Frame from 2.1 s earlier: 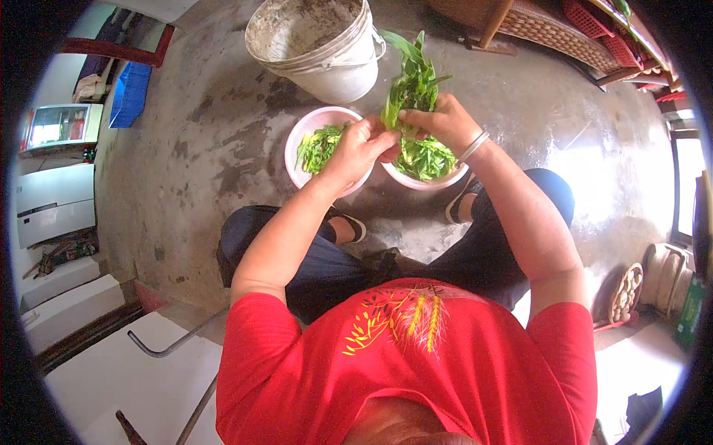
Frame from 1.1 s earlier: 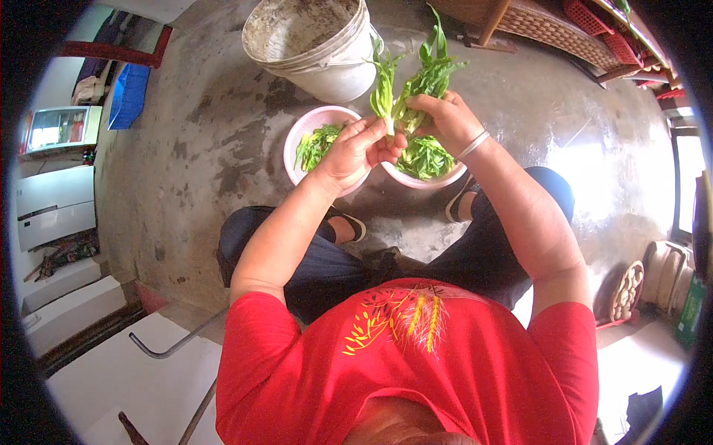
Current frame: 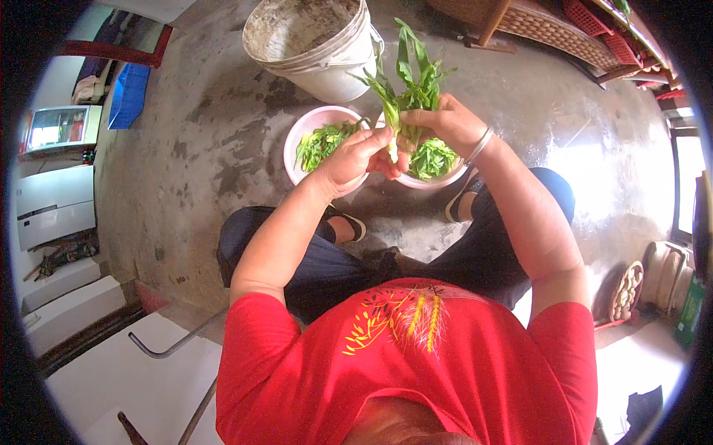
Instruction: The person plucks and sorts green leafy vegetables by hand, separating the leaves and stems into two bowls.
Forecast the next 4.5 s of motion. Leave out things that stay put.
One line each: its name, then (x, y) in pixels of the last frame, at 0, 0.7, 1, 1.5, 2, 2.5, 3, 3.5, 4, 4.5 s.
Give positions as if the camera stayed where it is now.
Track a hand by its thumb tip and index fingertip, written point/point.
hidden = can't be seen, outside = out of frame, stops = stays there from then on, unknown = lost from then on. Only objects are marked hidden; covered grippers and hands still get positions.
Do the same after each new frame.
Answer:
bunch of long green leaves: (414, 93) (416, 88) (424, 88) (416, 92) (415, 96) (411, 120) (406, 124) hidden hidden hidden
short pale stem stub: hidden hidden hidden hidden hidden (368, 120) (306, 36) hidden hidden hidden
small yellow-green leafy sprig: hidden hidden hidden hidden hidden hidden hidden hidden (347, 153) (352, 124)
left hand: (387, 127)/(405, 145) (380, 114)/(395, 126) (373, 110)/(390, 120) (392, 135)/(403, 149) (392, 135)/(396, 153) (357, 117)/(371, 122) (299, 27)/(313, 27) (328, 143)/(330, 150) (352, 157)/(344, 161) (349, 124)/(354, 125)
right hand: (404, 116)/(398, 119) (404, 106)/(397, 108) (409, 105)/(400, 104) (408, 112)/(396, 113) (401, 128)/(399, 120) (420, 134)/(428, 106) (415, 120)/(419, 97) (406, 130)/(400, 107) stops

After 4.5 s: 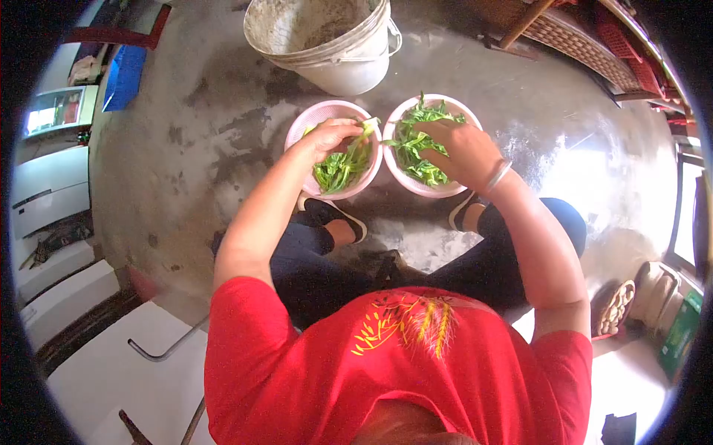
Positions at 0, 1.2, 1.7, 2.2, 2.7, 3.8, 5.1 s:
small yellow-green leafy sprig: (363, 130) (400, 122) (407, 121) (405, 121) (430, 136) hidden hidden
curly green leafy shoot: hidden hidden hidden hidden hidden (327, 134) (397, 122)
left hand: (360, 131)/(365, 131) (412, 134)/(414, 126) (401, 128)/(405, 121) (398, 124)/(404, 116) (431, 152)/(429, 133) (339, 142)/(340, 144) (381, 118)/(396, 108)
right hand: (427, 153)/(420, 127) (427, 138)/(422, 138) (438, 128)/(420, 130) (451, 119)/(429, 116) (476, 102)/(462, 97) (430, 142)/(427, 128) (421, 166)/(421, 146)

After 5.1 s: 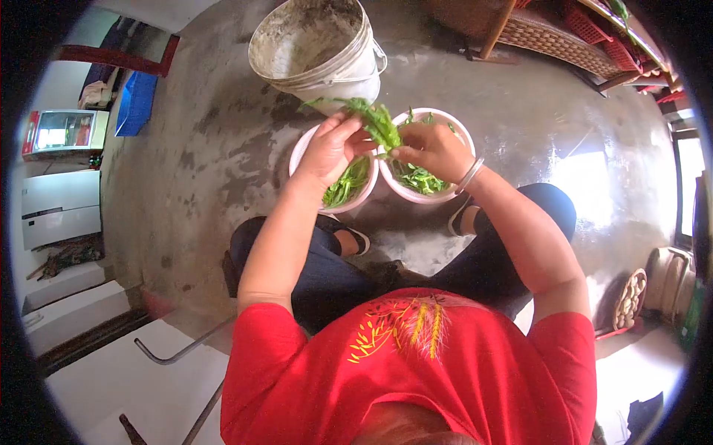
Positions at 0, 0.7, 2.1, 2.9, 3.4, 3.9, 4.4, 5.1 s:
curly green leafy shoot: (374, 120) (398, 108) (403, 122) (377, 111) hidden hidden hidden hidden
left hand: (360, 117)/(373, 109) (400, 117)/(405, 115) (411, 132)/(413, 129) (388, 113)/(395, 111) (411, 127)/(422, 131) (290, 52)/(294, 50) (344, 168)/(344, 172) (363, 166)/(356, 160)
right hand: (398, 155)/(398, 140) (427, 119)/(415, 120) (422, 146)/(423, 143) (449, 100)/(436, 105) (424, 140)/(419, 125) (418, 134)/(411, 115) (405, 144)/(400, 134) (398, 146)/(392, 133)

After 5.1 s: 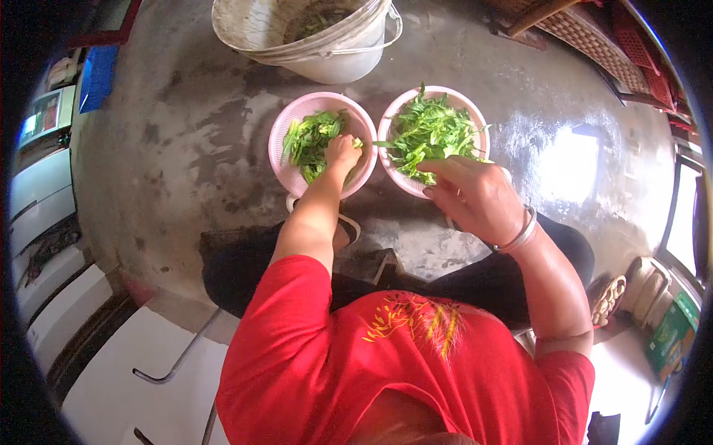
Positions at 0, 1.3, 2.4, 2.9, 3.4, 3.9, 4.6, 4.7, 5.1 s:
long-leaved green stalk: (355, 145) (427, 218) (432, 215) (433, 214) (434, 249) (306, 14) (411, 156) (406, 150) (390, 152)
left hand: (359, 150)/(350, 140) (458, 174)/(461, 157) (454, 184)/(453, 179) (442, 195)/(440, 194) (453, 195)/(462, 194) (255, 1)/(275, 5) (404, 122)/(405, 126) (403, 121)/(403, 127) (373, 108)/(380, 112)
right hand: (437, 194)/(430, 171) (480, 186)/(470, 184) (480, 182)/(469, 165) (465, 204)/(461, 192) (489, 178)/(480, 183) (460, 179)/(468, 148) (477, 192)/(453, 166) (477, 171)/(462, 157) (480, 170)/(481, 151)

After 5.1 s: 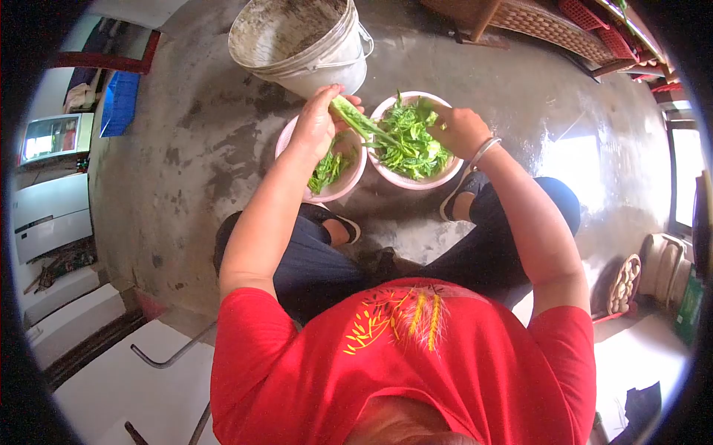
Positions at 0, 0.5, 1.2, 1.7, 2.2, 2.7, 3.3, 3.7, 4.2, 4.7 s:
long-leaved green stalk: (354, 117) (382, 120) (388, 114) (385, 123) (368, 133) (383, 119) (390, 128) (387, 122) (299, 57) (259, 42)
left hand: (336, 85)/(344, 91) (375, 105)/(389, 107) (383, 120)/(390, 108) (375, 134)/(377, 121) (361, 139)/(367, 129) (373, 128)/(382, 116) (385, 143)/(376, 135) (384, 133)/(379, 132) (304, 62)/(312, 52) (263, 55)/(270, 58)
right hand: (432, 125)/(433, 113) (390, 132)/(387, 124) (402, 119)/(403, 114) (403, 127)/(406, 123) (418, 110)/(419, 108) (398, 129)/(396, 114) (398, 141)/(405, 130) (396, 135)/(406, 128) (421, 129)/(422, 112) (411, 132)/(407, 111)

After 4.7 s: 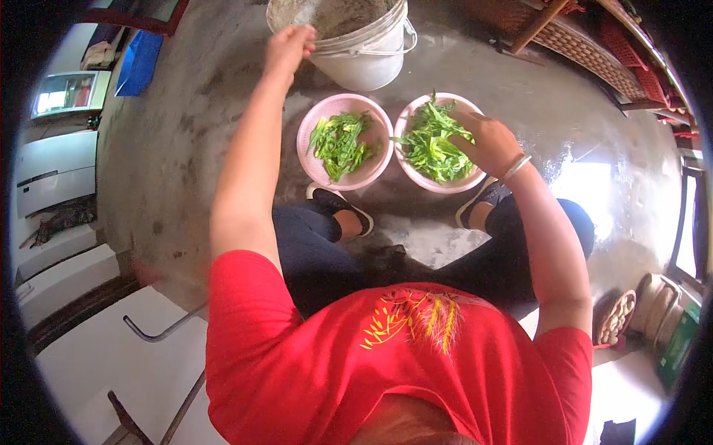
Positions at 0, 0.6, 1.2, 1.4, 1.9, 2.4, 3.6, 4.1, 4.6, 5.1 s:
slender green leafy sprig: hidden (357, 147) (357, 133) (368, 130) (422, 130) (434, 114) (419, 108) (421, 110) (423, 113) (425, 114)
left hand: (308, 30)/(314, 35) (360, 146)/(357, 146) (359, 136)/(356, 127) (367, 126)/(370, 112) (409, 134)/(408, 121) (415, 142)/(412, 139) (410, 136)/(415, 131) stops
right hand: (454, 138)/(453, 116) (443, 147)/(439, 128) (436, 155)/(431, 133) (437, 154)/(429, 132) (417, 148)/(417, 121) (420, 127)/(423, 129) (422, 133)/(420, 129) (427, 134)/(427, 132) (424, 140)/(423, 126) (422, 141)/(422, 124)

